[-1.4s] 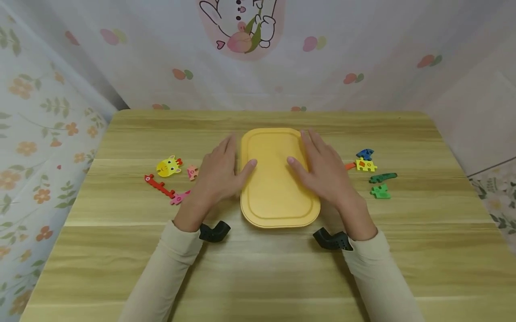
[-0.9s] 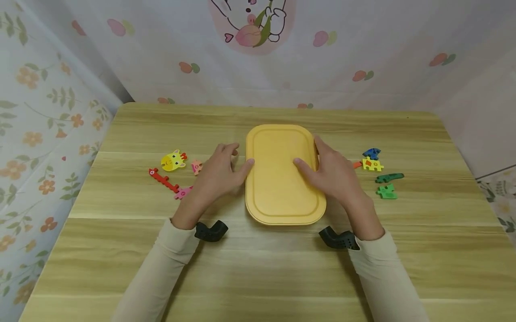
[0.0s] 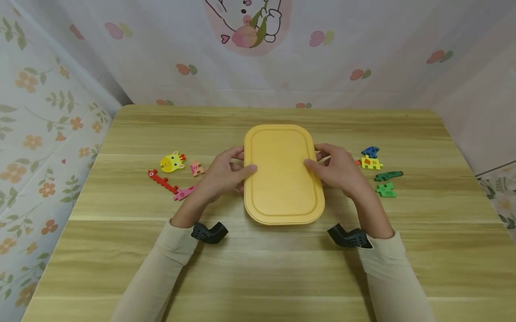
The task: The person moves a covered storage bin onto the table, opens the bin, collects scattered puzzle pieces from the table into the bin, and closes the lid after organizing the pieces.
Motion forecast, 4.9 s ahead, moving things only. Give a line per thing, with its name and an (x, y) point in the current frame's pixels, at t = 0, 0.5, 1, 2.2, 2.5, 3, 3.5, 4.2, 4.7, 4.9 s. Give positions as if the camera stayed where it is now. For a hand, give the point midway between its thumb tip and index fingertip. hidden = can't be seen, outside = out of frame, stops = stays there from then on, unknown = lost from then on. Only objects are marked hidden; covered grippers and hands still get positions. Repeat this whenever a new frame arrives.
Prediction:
yellow plastic lid: (282, 173) (282, 173) (283, 172) (296, 162) (311, 159) (328, 161) (337, 161) (345, 165) (334, 173) (331, 175)
yellow plastic storage bin: hidden hidden hidden (280, 177) (281, 176) (278, 175) (270, 174) (266, 173) stops
left hand: (257, 159) (257, 159) (257, 158) (248, 151) (251, 156) (249, 155) (242, 155) (236, 154) stops
right hand: (310, 154) (311, 153) (313, 152) (330, 139) (345, 137) (362, 138) (369, 139) (376, 143) (360, 150) (355, 154)

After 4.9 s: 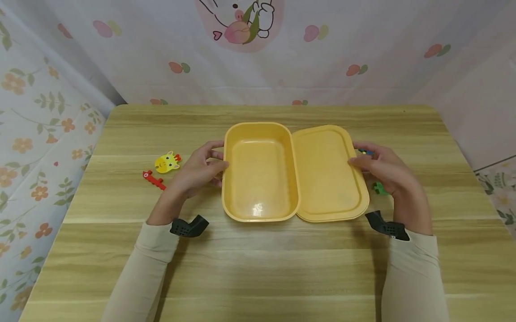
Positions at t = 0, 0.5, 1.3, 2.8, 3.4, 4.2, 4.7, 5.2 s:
left hand: (230, 154) (230, 153) (231, 153) (229, 152) (230, 152) (230, 153) (223, 149) (203, 155)
right hand: (352, 151) (351, 163) (351, 161) (302, 149) (296, 152) stops

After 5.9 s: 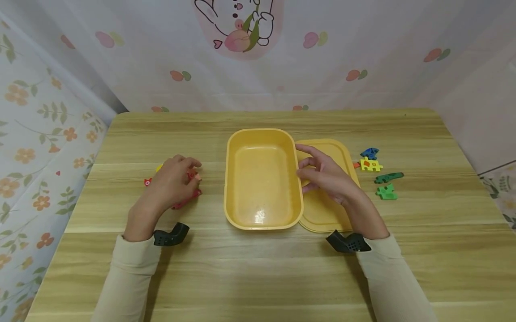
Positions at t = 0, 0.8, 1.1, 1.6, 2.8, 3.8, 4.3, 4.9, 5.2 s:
small light pink puzzle piece: (193, 177) (195, 178) (195, 178) (197, 174) (213, 164) (241, 158) (255, 166) (258, 175) (256, 176)
left hand: (202, 174) (202, 176) (202, 178) (205, 176) (219, 165) (247, 161) (261, 169) (268, 178) (266, 179)

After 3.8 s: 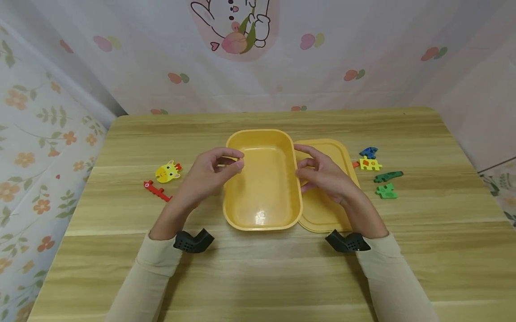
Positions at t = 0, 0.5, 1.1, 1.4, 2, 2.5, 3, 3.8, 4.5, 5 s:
small light pink puzzle piece: (239, 159) (253, 167) (256, 175) (254, 177) (252, 179) (254, 173) stops
long pink puzzle piece: (184, 201) (184, 201) (184, 201) (184, 201) (184, 201) (184, 201) (184, 201) (184, 201) (192, 196) (191, 193)
left hand: (245, 162) (259, 170) (266, 178) (264, 180) (260, 181) (257, 178) (230, 174) (199, 197) (197, 201) (197, 196)

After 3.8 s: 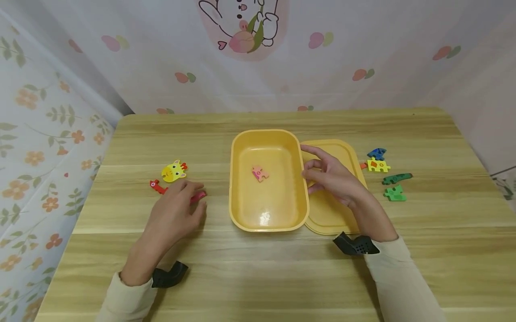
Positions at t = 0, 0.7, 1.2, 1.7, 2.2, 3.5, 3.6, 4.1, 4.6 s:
long pink puzzle piece: (196, 198) (199, 198) (198, 195) (202, 184) (207, 171) (225, 164) (227, 165) (237, 167) (245, 170)
left hand: (205, 197) (202, 201) (203, 196) (207, 185) (214, 171) (227, 158) (230, 159) (240, 161) (249, 165)

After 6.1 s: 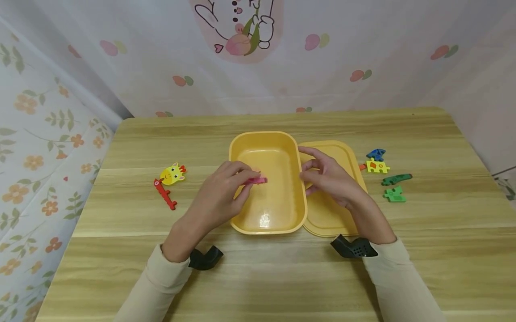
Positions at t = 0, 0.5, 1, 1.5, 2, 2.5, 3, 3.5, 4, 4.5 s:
left hand: (258, 183) (253, 179) (241, 173) (218, 163) (199, 159) (187, 167) (187, 172) (185, 173) (184, 171) (183, 169)

